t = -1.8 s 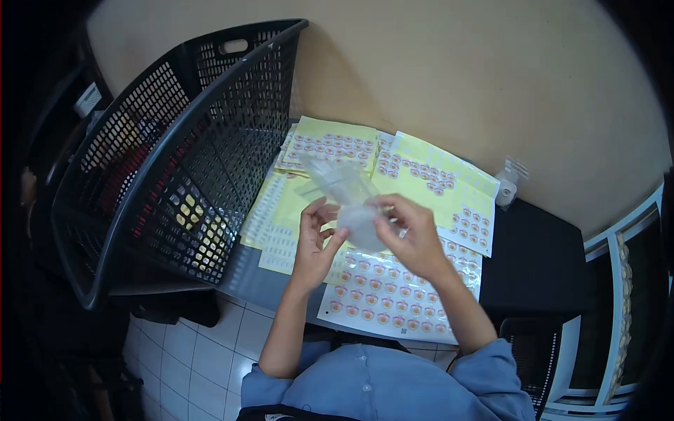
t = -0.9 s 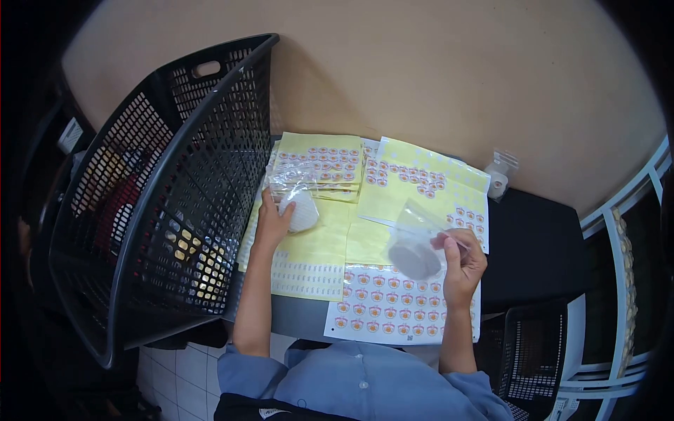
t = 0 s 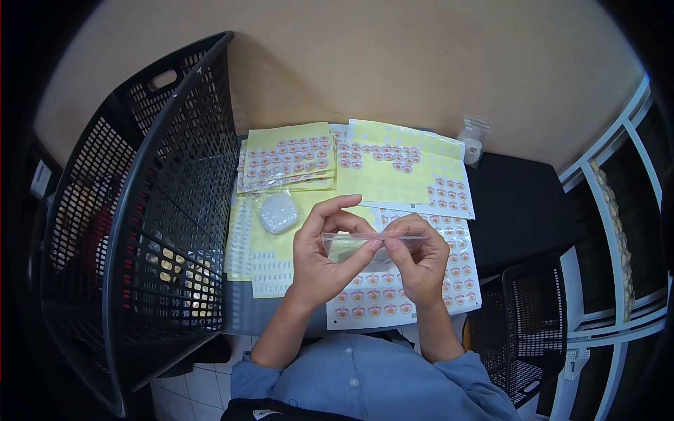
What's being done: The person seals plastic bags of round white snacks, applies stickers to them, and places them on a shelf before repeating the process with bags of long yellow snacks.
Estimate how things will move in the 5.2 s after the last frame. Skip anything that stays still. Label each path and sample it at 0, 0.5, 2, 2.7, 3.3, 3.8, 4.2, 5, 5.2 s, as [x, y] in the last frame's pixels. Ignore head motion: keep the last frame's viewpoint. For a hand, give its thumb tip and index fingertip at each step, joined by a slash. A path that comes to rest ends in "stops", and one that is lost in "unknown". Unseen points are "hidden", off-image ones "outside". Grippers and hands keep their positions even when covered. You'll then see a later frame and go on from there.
clear zip bag with round white snack: [371, 252] [364, 256] [354, 245] [344, 236] [339, 229] [339, 225] [337, 230] [274, 240] [260, 261]
left hand: [376, 243]/[357, 197] [368, 247]/[342, 212] [360, 233]/[294, 177] [335, 230]/[276, 182] [337, 222]/[281, 173] [339, 218]/[280, 167] [319, 216]/[262, 174] [272, 258]/[260, 232] [233, 271]/[231, 247]
right hand: [386, 242]/[389, 234] [379, 246]/[383, 239] [392, 230]/[392, 224] [367, 233]/[369, 211] [353, 218]/[353, 218] unknown

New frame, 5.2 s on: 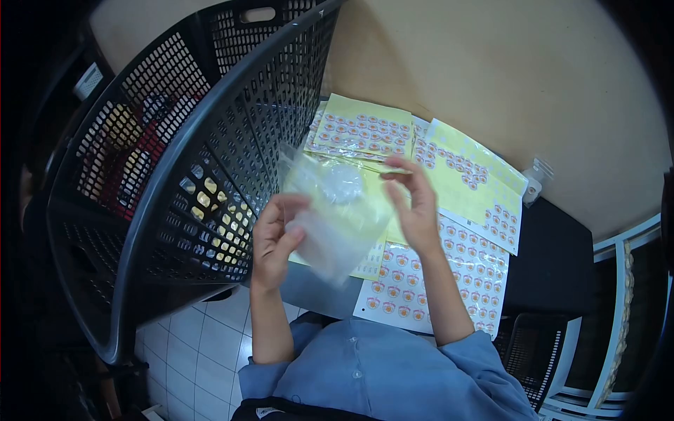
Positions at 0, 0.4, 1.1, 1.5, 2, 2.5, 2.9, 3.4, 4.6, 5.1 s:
clear zip bag with round white snack: [332, 226] [272, 262] [278, 250] [279, 248] [317, 249] [438, 256] [447, 242] [444, 244] [400, 238] [401, 233]
small white label: hidden hidden hidden hidden [432, 212] [461, 228] [452, 223] hidden [363, 208] [364, 202]
left hand: [300, 228]/[301, 201] [274, 236]/[290, 245] [279, 228]/[294, 232] [276, 227]/[294, 231] [304, 234]/[317, 219] [434, 257]/[442, 212] [438, 260]/[445, 218] [435, 260]/[444, 222] [369, 206]/[372, 206] [366, 202]/[373, 202]
right hand: [383, 188]/[390, 163] [322, 232]/[325, 213] [326, 228]/[329, 212] [328, 225]/[329, 218] [431, 218]/[434, 217] [465, 233]/[487, 205] [456, 229]/[479, 199] [453, 225]/[479, 199] [483, 188]/[485, 179] [478, 184]/[479, 184]

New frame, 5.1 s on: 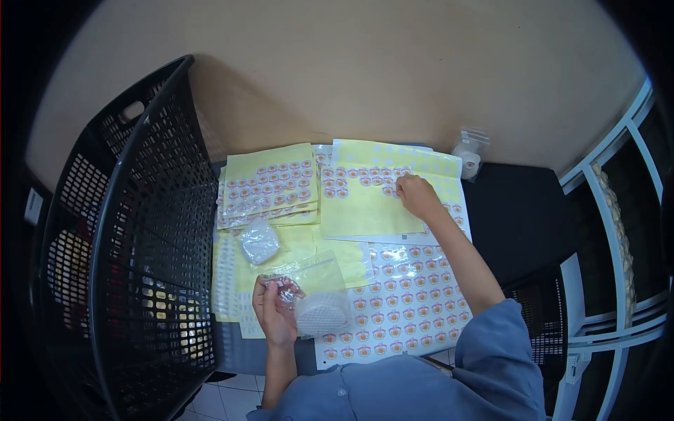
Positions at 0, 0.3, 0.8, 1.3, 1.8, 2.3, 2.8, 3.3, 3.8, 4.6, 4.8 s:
clear zip bag with round white snack: [315, 299] [319, 299] [333, 281] [339, 263] [326, 270] [328, 272] [334, 276] [365, 277] [409, 277] [472, 174] [471, 170]
pink and orange logo sticker: [397, 193] [398, 198] [361, 245] [382, 284] [309, 323] [312, 325] [325, 318] [371, 315] [432, 299] hidden hidden
small white label: [268, 284] [277, 272] [294, 248] [311, 221] [296, 226] [299, 229] [303, 231] [332, 236] [377, 241] hidden hidden
left hand: [269, 283]/[276, 280] [276, 280]/[284, 277] [277, 244]/[292, 242] [333, 290]/[331, 266] [324, 294]/[320, 267] [328, 298]/[323, 270] [331, 301]/[327, 272] [356, 301]/[355, 278] [403, 293]/[392, 266] [270, 274]/[241, 264] [270, 275]/[241, 265]
right hand: [402, 191]/[403, 190] [405, 200]/[404, 200] [355, 302]/[372, 231] [396, 263]/[403, 254] [344, 281]/[344, 277] [342, 281]/[345, 277] [343, 294]/[346, 275] [373, 302]/[370, 282] [416, 303]/[413, 286] [475, 181]/[476, 171] [473, 175]/[475, 166]

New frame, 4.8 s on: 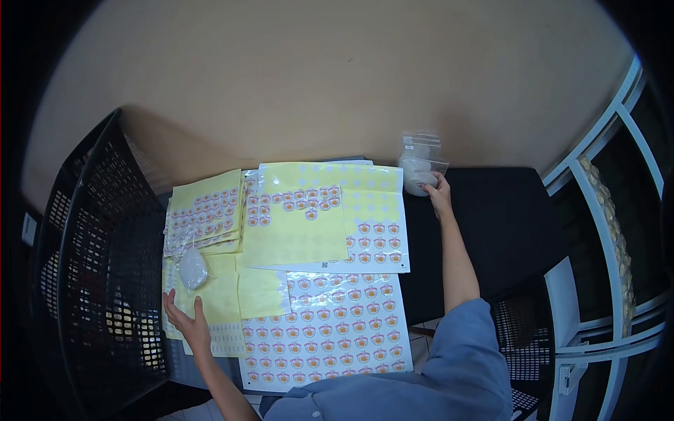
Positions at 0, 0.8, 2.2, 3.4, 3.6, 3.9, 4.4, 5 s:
clear zip bag with round white snack: [422, 180] [421, 173] [404, 181] stops
clear zip bag with round white snack: [193, 263] [193, 263] [255, 306] [247, 335] [247, 334] [248, 330] [246, 316] [235, 316]
left hand: [196, 301]/[172, 291] [191, 291]/[168, 285] [219, 350]/[181, 311] [181, 355]/[148, 325] [180, 353]/[149, 323] [177, 350]/[138, 314] [172, 346]/[132, 315] [169, 343]/[135, 320]
right hand: [422, 186]/[424, 175] [418, 180]/[429, 164] [215, 328]/[221, 290] [188, 355]/[188, 352] [188, 354]/[187, 350] [186, 350]/[186, 345] [184, 350]/[175, 342] [176, 344]/[175, 345]

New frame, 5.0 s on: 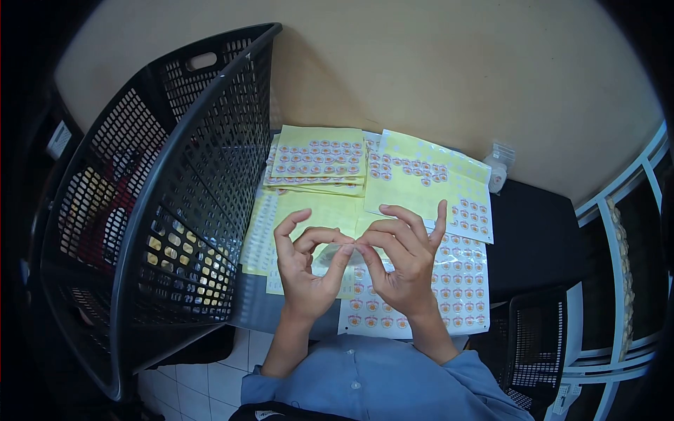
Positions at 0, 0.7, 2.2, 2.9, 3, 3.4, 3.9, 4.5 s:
clear zip bag with round white snack: [352, 254] [342, 254] [319, 269] [255, 318] [256, 316] [257, 313] [260, 315] [341, 264]
left hand: [347, 246]/[310, 211] [314, 242]/[277, 214] [322, 261]/[276, 221] [239, 291]/[266, 287] [239, 287]/[265, 283] [244, 284]/[270, 280] [246, 284]/[270, 279] [333, 259]/[330, 238]
right hand: [362, 246]/[365, 246] [370, 239]/[373, 234] [344, 249]/[334, 249] [288, 264]/[289, 237] [288, 261]/[290, 234] [287, 262]/[291, 239] [291, 252]/[292, 248] [394, 231]/[394, 229]

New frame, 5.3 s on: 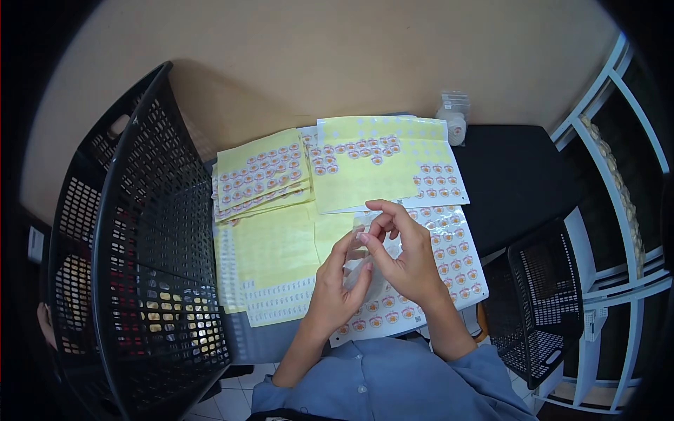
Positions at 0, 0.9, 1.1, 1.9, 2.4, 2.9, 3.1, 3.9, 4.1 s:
clear zip bag with round white snack: [360, 263] [310, 272] [283, 271] [283, 271] [283, 273] [284, 270] [286, 250] [299, 234] [295, 237]
pink and orange logo sticker: [396, 149] [396, 149] [390, 150] [371, 154] [369, 151] [371, 166] [374, 165] [285, 254] [280, 257]
small white label: [359, 236] [275, 242] [259, 242] hidden hidden hidden [244, 247] [257, 202] [253, 204]
partly used yellow sticker sheet: [363, 174] [363, 174] [363, 174] [356, 176] [351, 166] [344, 174] [340, 182] stops
left hand: [368, 265]/[358, 228] [298, 269]/[277, 241] [270, 266]/[263, 242] [266, 269]/[266, 246] [265, 272]/[265, 249] [265, 269]/[269, 247] [260, 263]/[276, 243] [287, 250]/[285, 222] [283, 252]/[281, 224]
right hand: [369, 238]/[371, 207] [388, 165]/[386, 156] [383, 154]/[380, 149] [382, 156]/[379, 153] [378, 157]/[379, 158] [376, 161]/[374, 163] [376, 164]/[377, 164] [308, 236]/[314, 231] [304, 237]/[311, 233]

